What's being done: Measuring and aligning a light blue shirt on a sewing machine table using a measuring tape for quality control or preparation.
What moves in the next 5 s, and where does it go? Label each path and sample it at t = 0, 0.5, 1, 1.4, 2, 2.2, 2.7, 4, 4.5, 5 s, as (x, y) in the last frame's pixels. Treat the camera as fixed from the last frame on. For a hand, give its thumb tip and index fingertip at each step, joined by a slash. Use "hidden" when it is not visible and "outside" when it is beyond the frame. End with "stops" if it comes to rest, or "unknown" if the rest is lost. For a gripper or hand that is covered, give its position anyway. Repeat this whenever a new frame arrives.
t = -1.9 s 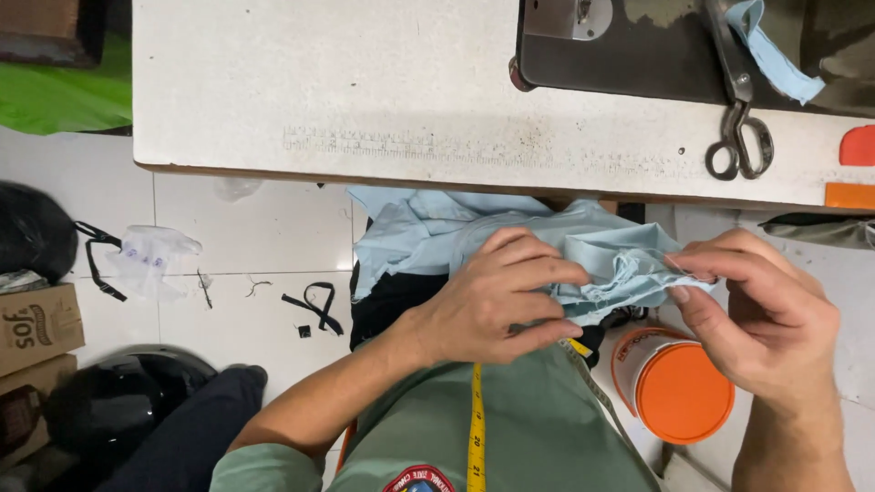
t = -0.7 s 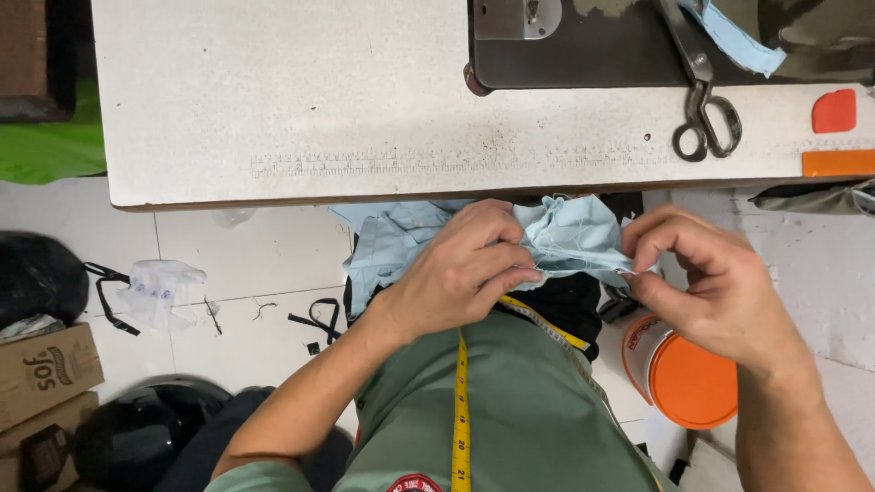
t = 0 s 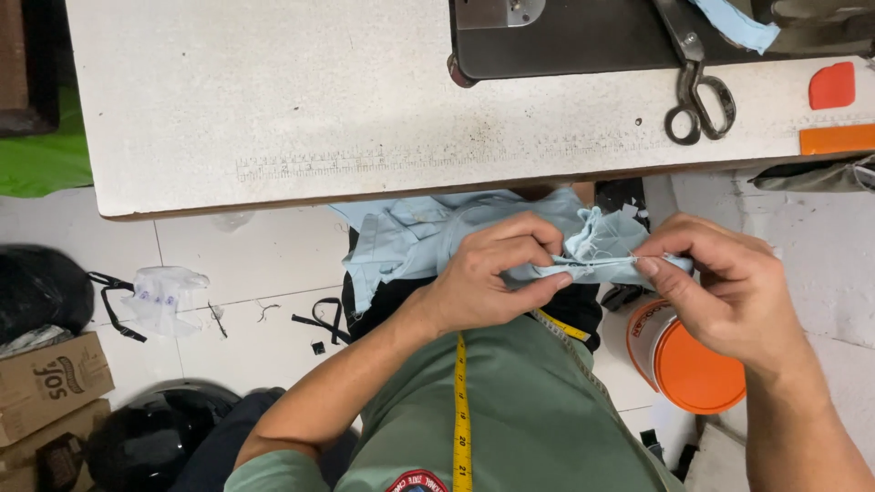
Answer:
light blue shirt: (526, 235) (528, 237) (526, 241) (526, 238) (521, 236) (523, 236) (523, 235) (498, 228) (499, 229) (481, 238)
left hand: (569, 278)/(546, 275) (573, 271)/(560, 264) (571, 269)/(549, 274) (571, 272)/(549, 274) (567, 262)/(551, 264) (567, 264)/(553, 266) (565, 263)/(555, 261) (516, 239)/(524, 235) (512, 250)/(515, 243) (490, 252)/(500, 246)
right hand: (641, 264)/(637, 267) (623, 271)/(618, 264) (620, 266)/(618, 264) (616, 263)/(615, 264) (608, 248)/(608, 246) (608, 246)/(610, 245) (607, 245)/(607, 242) (534, 267)/(552, 255) (554, 263)/(554, 254) (559, 250)/(555, 248)

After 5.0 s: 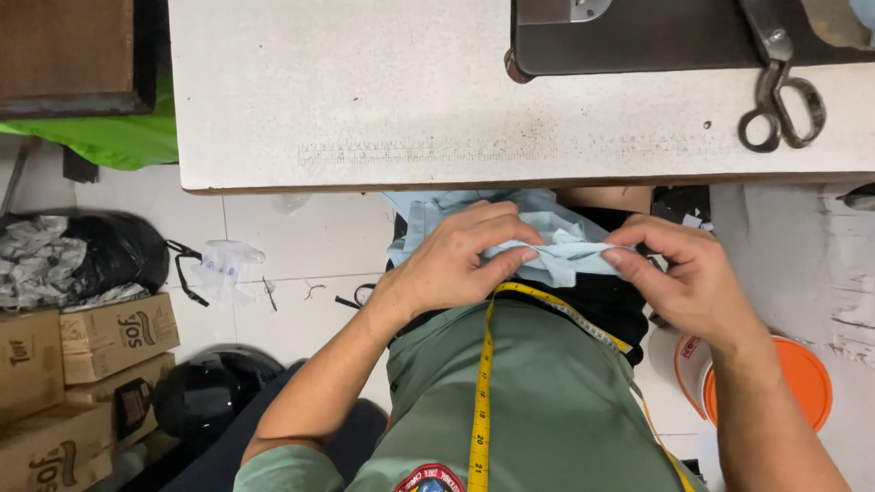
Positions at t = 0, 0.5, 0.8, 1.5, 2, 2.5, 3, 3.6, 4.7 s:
light blue shirt: (526, 235) (528, 223) (533, 224) (532, 227) (524, 264) (377, 251) (300, 97) (389, 52) (400, 56)
left hand: (535, 250)/(545, 244) (552, 243)/(556, 241) (555, 245)/(567, 241) (580, 259)/(596, 223) (559, 208)/(557, 207) (219, 147)/(236, 145) outside (573, 1)/(563, 16) outside
right hand: (608, 254)/(604, 252) (620, 238)/(627, 227) (561, 264)/(586, 254) (605, 253)/(598, 251) (586, 251)/(593, 243) (556, 259)/(551, 259) (533, 242)/(531, 242) outside (574, 80)/(594, 22)

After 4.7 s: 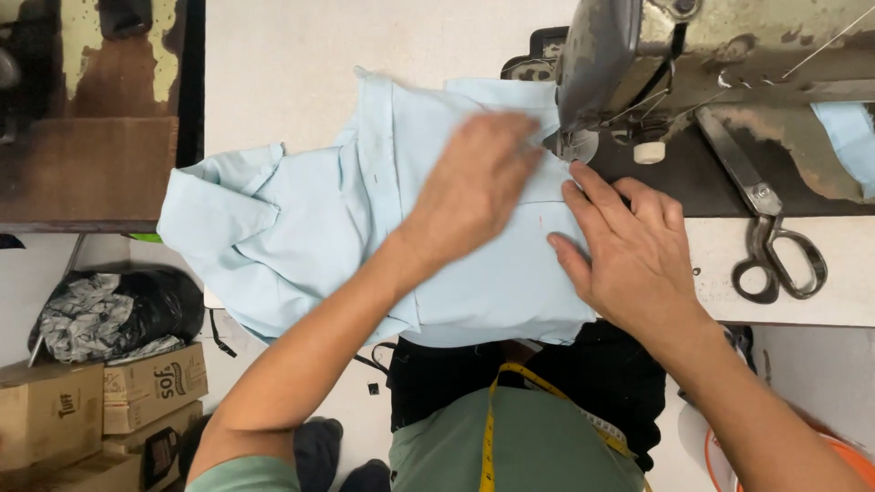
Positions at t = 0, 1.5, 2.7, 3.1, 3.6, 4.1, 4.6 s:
light blue shirt: (390, 219) (403, 233) (406, 229) (400, 228) stops
left hand: (531, 167)/(540, 146) (552, 183)/(494, 172) (545, 160)/(539, 163) (538, 164)/(546, 146) (543, 164)/(539, 163) (539, 159)/(538, 167) (542, 142)/(544, 148)
right hand: (554, 236)/(571, 186) (553, 236)/(563, 185) (555, 231)/(566, 181) (550, 231)/(574, 170) (552, 234)/(572, 184) (554, 234)/(568, 181) (553, 220)/(571, 165)

